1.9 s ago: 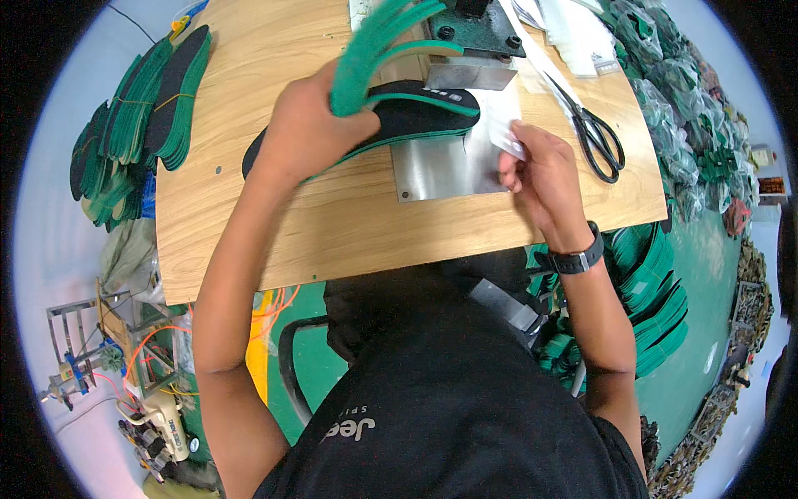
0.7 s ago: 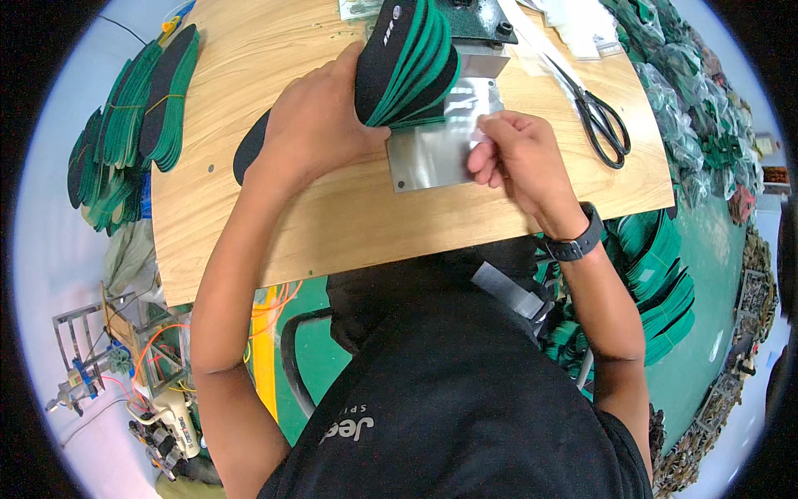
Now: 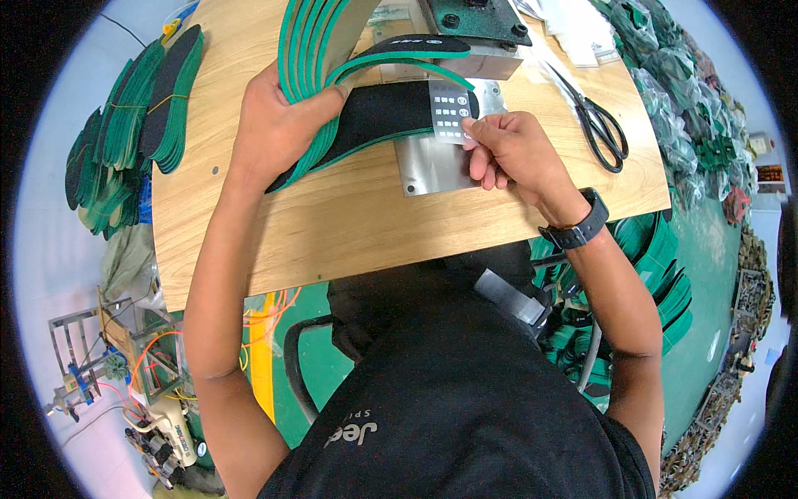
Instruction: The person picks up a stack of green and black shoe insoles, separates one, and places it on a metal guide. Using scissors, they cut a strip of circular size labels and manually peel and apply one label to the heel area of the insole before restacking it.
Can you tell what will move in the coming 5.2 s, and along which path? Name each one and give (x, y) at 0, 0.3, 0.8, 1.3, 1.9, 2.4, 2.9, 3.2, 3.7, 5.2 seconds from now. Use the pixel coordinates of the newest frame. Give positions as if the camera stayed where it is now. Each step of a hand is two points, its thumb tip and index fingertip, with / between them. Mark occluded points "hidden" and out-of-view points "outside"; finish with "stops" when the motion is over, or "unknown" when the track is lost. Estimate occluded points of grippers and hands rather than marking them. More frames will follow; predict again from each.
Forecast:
stack of green and black insoles: (347, 106) (347, 103) (372, 98) (380, 97) (334, 95) (330, 97) (373, 98) (371, 93) (360, 91) (320, 104)
clear strip of printed labels: (450, 112) (448, 118) (450, 121) (487, 120) (451, 109) (443, 109) (445, 113) (482, 109) (451, 110) (437, 104)
left hand: (339, 92)/(330, 81) (336, 97)/(326, 86) (373, 118)/(359, 68) (383, 131)/(366, 56) (327, 94)/(319, 76) (319, 94)/(310, 84) (369, 118)/(344, 58) (373, 132)/(354, 53) (353, 106)/(336, 61) (301, 96)/(291, 85)
right hand: (465, 120)/(468, 148) (464, 121)/(469, 153) (468, 125)/(466, 152) (507, 129)/(493, 149) (469, 119)/(470, 146) (460, 120)/(467, 149) (463, 121)/(465, 145) (494, 114)/(485, 132) (475, 118)/(473, 141) (469, 146)/(450, 121)

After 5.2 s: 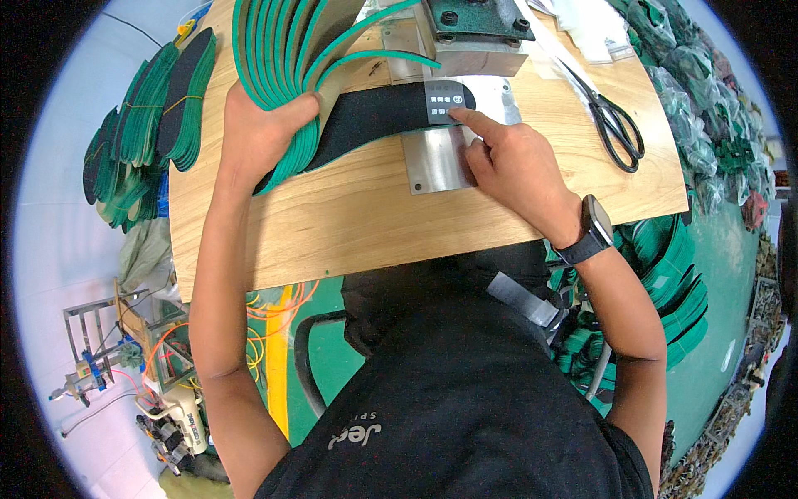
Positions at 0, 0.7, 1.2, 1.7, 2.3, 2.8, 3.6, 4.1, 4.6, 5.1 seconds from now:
stack of green and black insoles: (329, 102) (332, 106) (331, 100) (334, 100) (335, 101) (332, 101) (327, 128) (330, 124) (345, 152) (310, 208)
clear strip of printed labels: (444, 101) (446, 102) (446, 98) (447, 98) (447, 98) (449, 101) (434, 122) (434, 125) hidden hidden
left hand: (310, 95)/(300, 85) (316, 96)/(306, 86) (316, 92)/(306, 81) (319, 90)/(308, 79) (320, 91)/(308, 82) (318, 91)/(307, 81) (311, 131)/(299, 111) (314, 139)/(303, 112) (294, 186)/(278, 94) (266, 268)/(225, 177)
right hand: (479, 143)/(460, 118) (485, 144)/(461, 113) (483, 140)/(461, 110) (491, 154)/(474, 108) (484, 149)/(468, 108) (501, 197)/(502, 146) (459, 159)/(455, 136) (465, 154)/(464, 136) (577, 188)/(577, 138) (339, 219)/(313, 165)

